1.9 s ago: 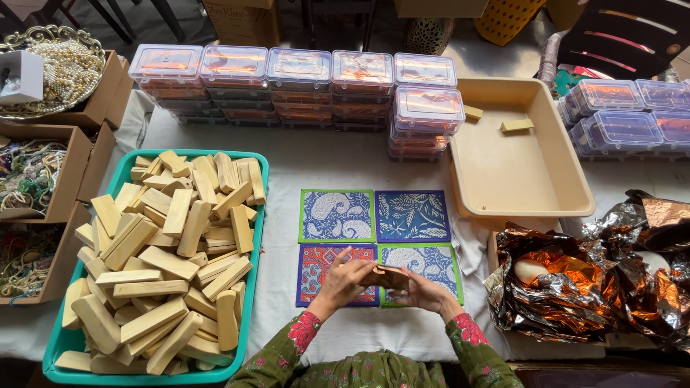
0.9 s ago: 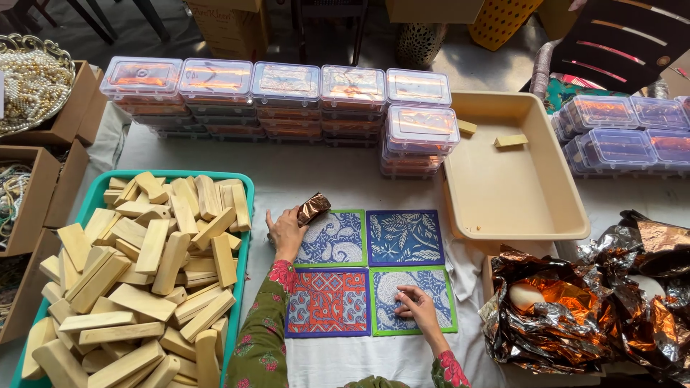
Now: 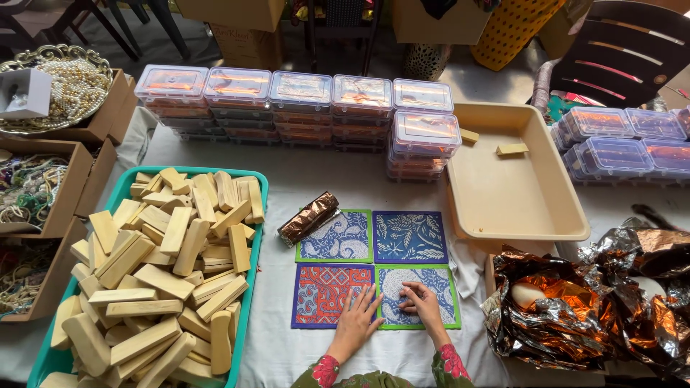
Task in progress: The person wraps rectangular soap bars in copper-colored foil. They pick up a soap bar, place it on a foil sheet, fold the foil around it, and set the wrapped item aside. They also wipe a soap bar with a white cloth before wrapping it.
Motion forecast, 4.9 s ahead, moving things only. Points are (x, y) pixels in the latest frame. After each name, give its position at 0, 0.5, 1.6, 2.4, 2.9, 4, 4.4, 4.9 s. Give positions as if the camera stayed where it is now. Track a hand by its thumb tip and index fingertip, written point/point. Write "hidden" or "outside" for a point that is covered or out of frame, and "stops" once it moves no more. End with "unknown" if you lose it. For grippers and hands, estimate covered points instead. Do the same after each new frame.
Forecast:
white cloth: (467, 271) (467, 268) (386, 284) (392, 288) (384, 280) (404, 260) stops
pale yellow soap bar: (512, 150) (512, 150) (512, 150) (512, 150) (512, 150) (512, 150) (525, 149) (495, 111)
left hand: (384, 320)/(381, 293) (384, 321)/(382, 294) (375, 296)/(354, 274) (374, 299)/(361, 281) (370, 297)/(362, 281) (413, 283)/(407, 256) (397, 286)/(400, 267) (403, 290)/(400, 274)
right hand: (407, 288)/(403, 282) (437, 277)/(458, 263) (392, 296)/(410, 271) (419, 275)/(423, 269) (387, 288)/(396, 263) (499, 181)/(506, 169) (510, 162)/(508, 143) (478, 130)/(488, 121)

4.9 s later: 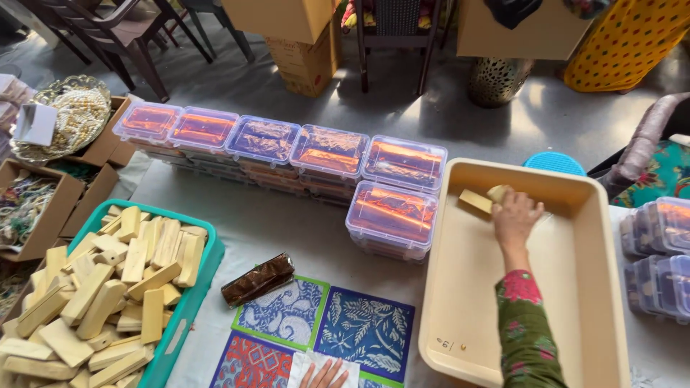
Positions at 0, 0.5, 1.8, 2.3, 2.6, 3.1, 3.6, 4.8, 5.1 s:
white cloth: (325, 372) (325, 372) outside outside outside outside (326, 385) outside outside
pale yellow soap bar: (500, 194) (456, 249) outside outside outside outside outside outside outside
pale yellow soap bar: (477, 202) (438, 244) outside stops
left hand: (346, 385)/(348, 365) outside/(338, 360) outside outside (285, 383)/(289, 367) outside outside outside outside/(278, 372)
right hand: (494, 199)/(511, 190) (459, 247)/(452, 238) outside/(361, 374) outside/(325, 386) outside (350, 382)/(358, 359) (346, 375)/(354, 360) outside/(345, 372) outside/(333, 367)

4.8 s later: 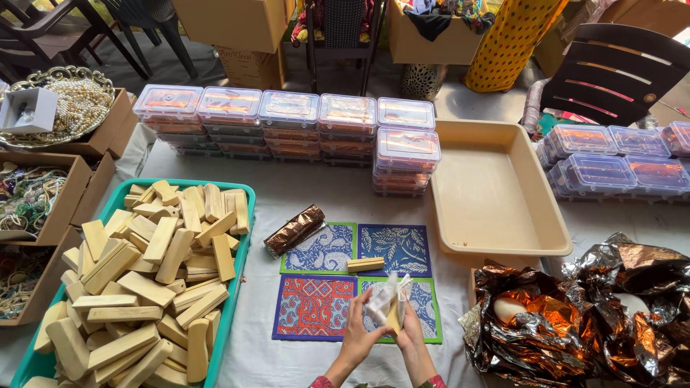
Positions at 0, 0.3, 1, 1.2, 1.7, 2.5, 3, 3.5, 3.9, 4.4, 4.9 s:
white cloth: (388, 297) (379, 293) (399, 289) (395, 294) (364, 295) (393, 293) (375, 293) (385, 298) (365, 298) (405, 291) (412, 296)
pale yellow soap bar: (392, 317) (372, 310) (391, 312) (390, 313) (368, 290) (390, 321) (353, 299) (382, 323) (363, 282) stops
left hand: (394, 331)/(374, 291) (374, 318)/(350, 280) (377, 314)/(378, 306) (383, 322)/(379, 310) (377, 315)/(351, 286) (386, 327)/(385, 312) (369, 312)/(339, 270) (383, 339)/(384, 322) (369, 318)/(338, 284) (354, 277)/(353, 267) (362, 274)/(354, 266)
right hand: (403, 293)/(391, 285) (383, 294)/(383, 281) (414, 285)/(402, 286) (416, 290)/(397, 284) (383, 291)/(369, 286) (407, 293)/(395, 288) (377, 296)/(369, 293) (402, 297)/(389, 293) (376, 296)/(369, 290) (433, 290)/(413, 278) (433, 293)/(416, 279)

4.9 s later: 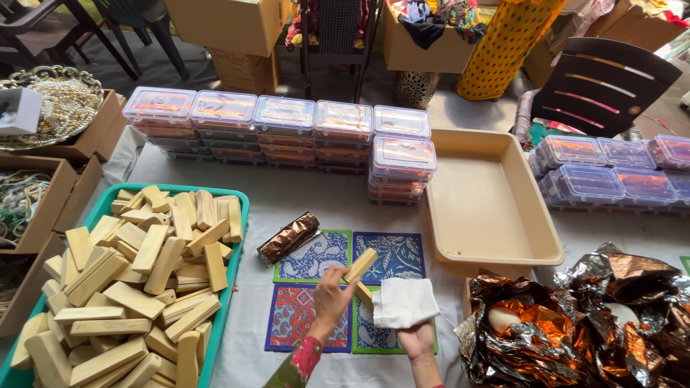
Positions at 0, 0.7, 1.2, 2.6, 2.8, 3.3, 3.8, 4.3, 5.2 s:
white cloth: (405, 303) (370, 297) (382, 304) (380, 297) (367, 296) (364, 303) (388, 296) (362, 299) (360, 295)
pale yellow soap bar: (360, 266) (364, 295) (372, 310) (382, 324) (373, 318) (351, 303) (387, 330) (357, 292) (368, 321)
left hand: (356, 280)/(347, 272) (374, 328)/(360, 298) (364, 313)/(364, 292) (384, 353)/(383, 321) (376, 338)/(363, 301) (358, 320)/(349, 281) (381, 345)/(378, 315) (355, 321)/(350, 286) (374, 336)/(369, 317)
right hand: (426, 300)/(410, 285) (378, 299)/(370, 290) (392, 299)/(382, 295) (395, 302)/(379, 303) (384, 302)/(370, 297) (368, 305)/(361, 303) (401, 299)/(384, 295) (370, 303)/(362, 294) (375, 307)/(362, 302)

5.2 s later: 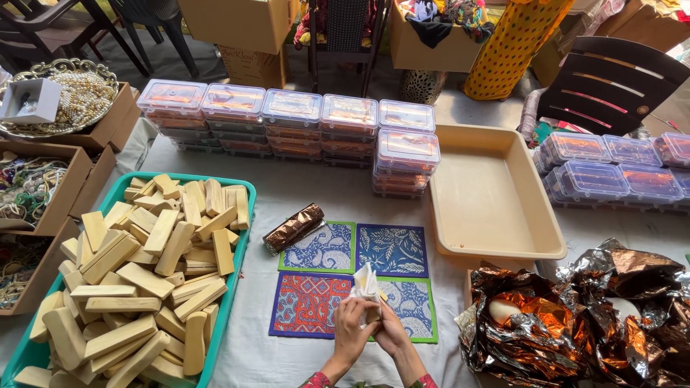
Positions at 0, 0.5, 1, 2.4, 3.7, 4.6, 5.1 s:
white cloth: (365, 286) (375, 298) (400, 274) (432, 259) stops
pale yellow soap bar: (364, 279) (364, 279) (364, 279) (365, 292) (361, 292) (356, 296) (356, 295)
pale yellow soap bar: (373, 310) (367, 303) (357, 307) (353, 293) stops
left hand: (379, 324)/(375, 305) (361, 303)/(361, 294) (341, 295)/(353, 298) (344, 297)/(335, 283) (360, 303)/(354, 288) (346, 302)/(351, 289) (347, 301)/(351, 285)
right hand: (380, 298)/(368, 293) (379, 304)/(373, 296) (412, 281)/(409, 264) (365, 299)/(371, 283) (366, 302)/(365, 292) (390, 280)/(391, 271) (391, 273)/(404, 255)

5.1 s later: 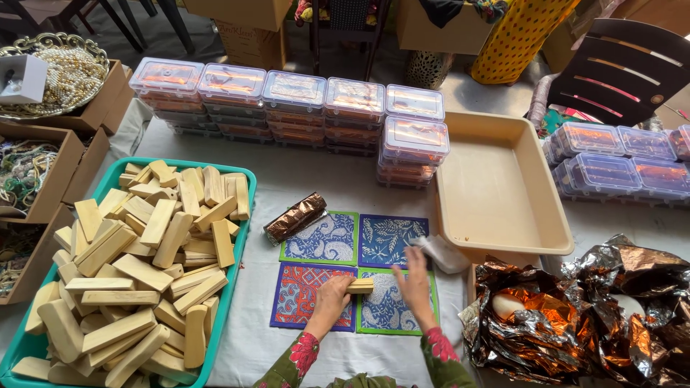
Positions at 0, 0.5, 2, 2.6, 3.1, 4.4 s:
left hand: (349, 294)/(353, 278) (340, 295)/(341, 277) (346, 287)/(344, 268) stops
right hand: (394, 266)/(407, 248) (368, 296)/(363, 276) (373, 292)/(373, 269) (373, 289)/(374, 265) (371, 294)/(371, 276) (380, 294)/(377, 274)

